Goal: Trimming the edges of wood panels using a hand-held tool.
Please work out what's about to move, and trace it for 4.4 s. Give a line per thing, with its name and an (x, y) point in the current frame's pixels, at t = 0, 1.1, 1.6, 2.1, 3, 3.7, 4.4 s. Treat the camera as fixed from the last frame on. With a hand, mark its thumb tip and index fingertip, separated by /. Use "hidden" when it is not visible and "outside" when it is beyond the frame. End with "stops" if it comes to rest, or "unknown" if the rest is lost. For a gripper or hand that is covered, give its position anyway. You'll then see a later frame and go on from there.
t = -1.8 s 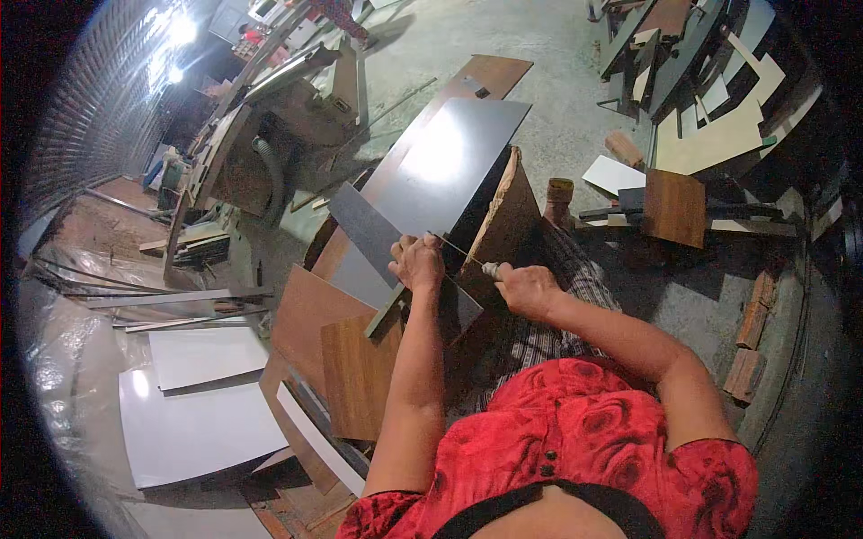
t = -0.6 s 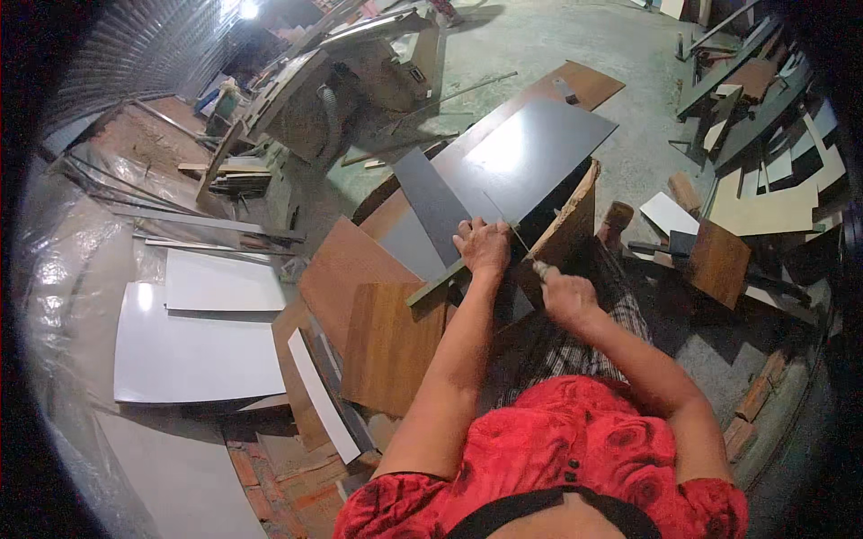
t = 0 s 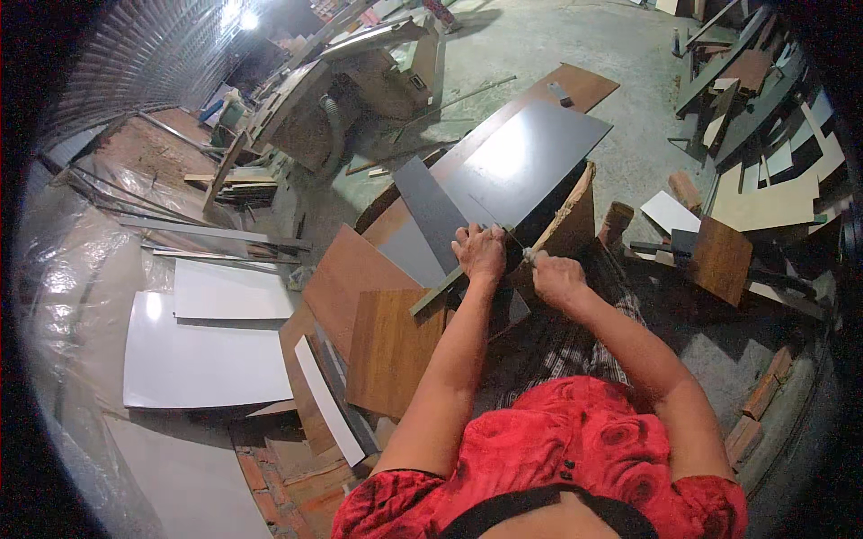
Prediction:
hacksaw blade with cloth-wrapped handle: (516, 241) (546, 277) (529, 257) (524, 242) (544, 272) (551, 277) (539, 261)
right hand: (541, 270)/(545, 266) (568, 311)/(575, 306) (555, 290)/(559, 284) (544, 271)/(548, 265) (566, 305)/(570, 295) (573, 309)/(575, 297) (563, 295)/(569, 287)

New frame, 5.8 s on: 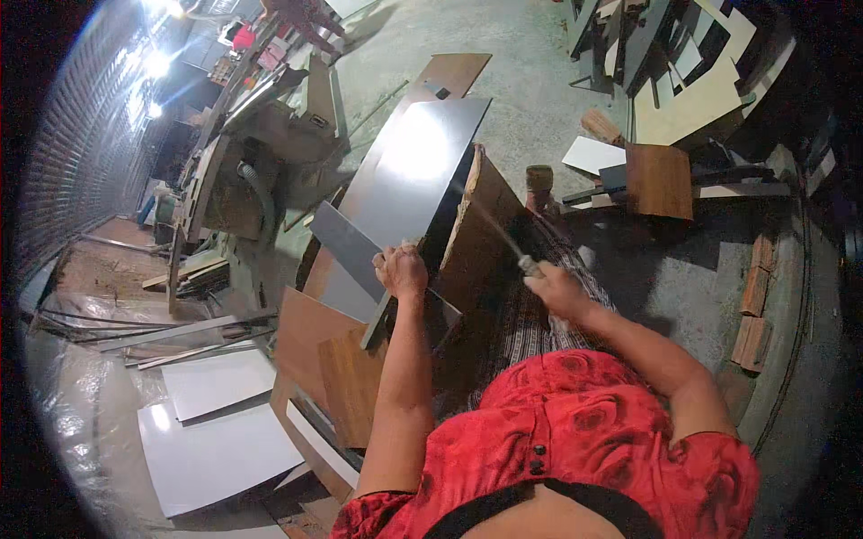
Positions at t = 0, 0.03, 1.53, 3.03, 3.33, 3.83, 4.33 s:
hacksaw blade with cloth-wrapped handle: (507, 239) (517, 238) (556, 251) (436, 258) (448, 266) (432, 254) (444, 260)
right hand: (525, 286)/(534, 285) (533, 284)/(542, 286) (559, 280)/(565, 287) (464, 285)/(476, 277) (475, 294)/(485, 284) (460, 271)/(459, 263) (476, 280)/(479, 273)

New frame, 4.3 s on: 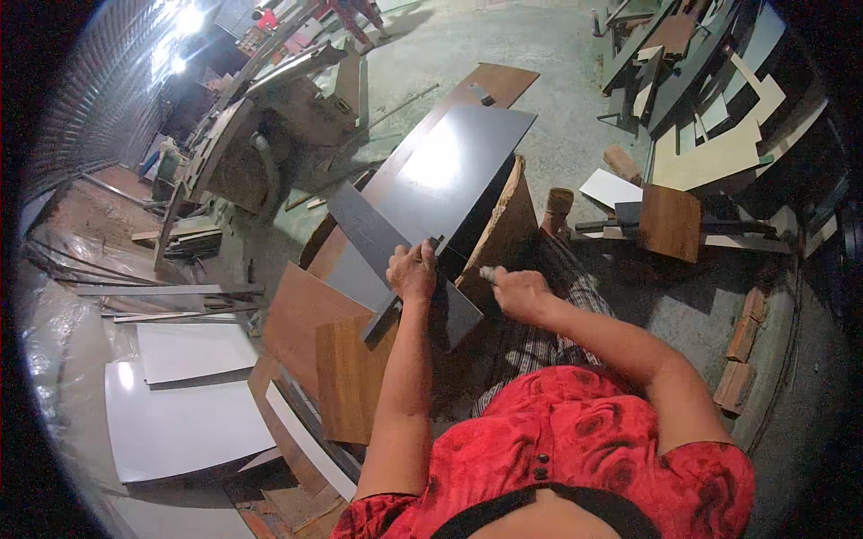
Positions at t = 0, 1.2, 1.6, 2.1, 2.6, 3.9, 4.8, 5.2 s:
hacksaw blade with cloth-wrapped handle: (469, 261) (459, 254) (485, 274) (478, 270) (456, 253) (592, 277) (612, 261) (603, 256)
right hand: (498, 286)/(501, 279) (488, 275)/(485, 268) (521, 302)/(509, 289) (510, 295)/(498, 282) (486, 278)/(485, 271) (594, 324)/(607, 326) (605, 308)/(611, 311) (599, 309)/(606, 307)

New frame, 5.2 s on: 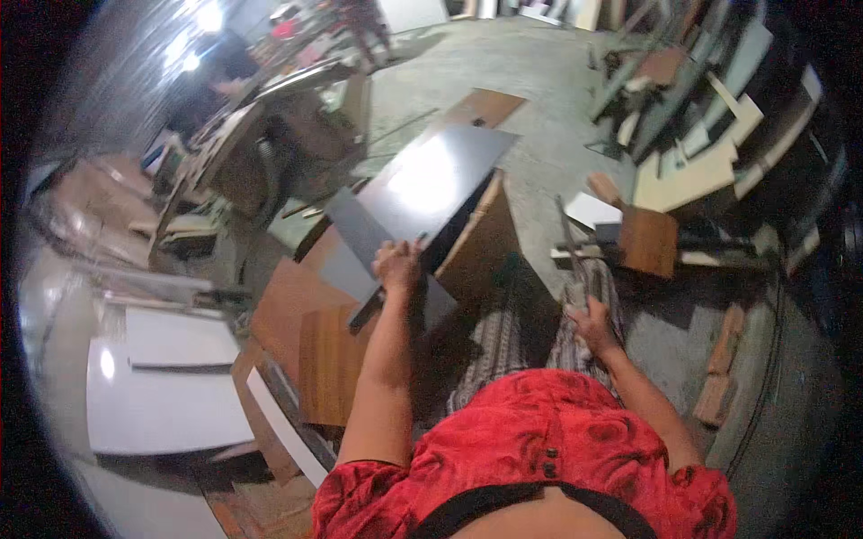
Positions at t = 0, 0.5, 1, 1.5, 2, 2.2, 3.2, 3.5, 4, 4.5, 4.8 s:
hacksaw blade with cloth-wrapped handle: (573, 259) (583, 267) (602, 261) (609, 270) (600, 271) (586, 273) (594, 278) (601, 276) (590, 280) (584, 284) (581, 284)
left hand: (415, 244)/(405, 249) (431, 233)/(404, 219) (560, 292)/(553, 298) (553, 298)/(549, 319) (538, 302)/(547, 319) (535, 306)/(542, 322) (537, 306)/(548, 321) (536, 304)/(547, 321) (528, 304)/(534, 327) (531, 304)/(541, 317) (532, 309)/(532, 323)
right hand: (569, 307)/(576, 307) (581, 304)/(585, 307) (601, 308)/(600, 309) (603, 333)/(603, 319) (592, 336)/(593, 320) (588, 339)/(589, 324) (592, 342)/(593, 326) (596, 342)/(598, 328) (588, 350)/(593, 332) (583, 348)/(586, 336) (581, 349)/(585, 338)

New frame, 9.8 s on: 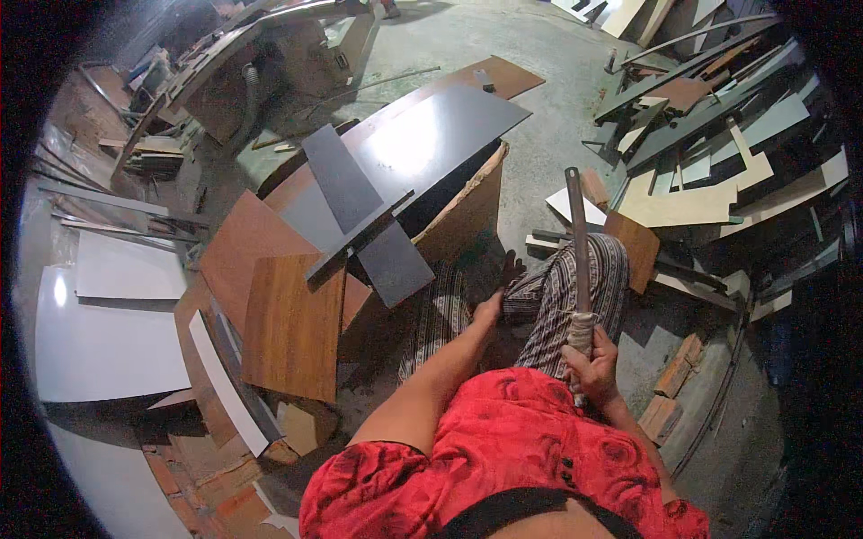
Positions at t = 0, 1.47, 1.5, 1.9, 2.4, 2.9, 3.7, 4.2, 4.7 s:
left hand: (501, 290)/(500, 303) (518, 287)/(518, 302) (518, 286)/(517, 302) (510, 290)/(516, 305) (515, 288)/(516, 308) (519, 287)/(518, 311) (511, 282)/(527, 303) (534, 270)/(550, 285) (496, 282)/(499, 262)
right hand: (565, 349)/(573, 337) (569, 349)/(574, 337) (569, 348)/(575, 336) (569, 349)/(575, 337) (570, 349)/(575, 337) (574, 346)/(580, 334) (572, 345)/(575, 333) (565, 334)/(568, 325) (572, 305)/(573, 303)

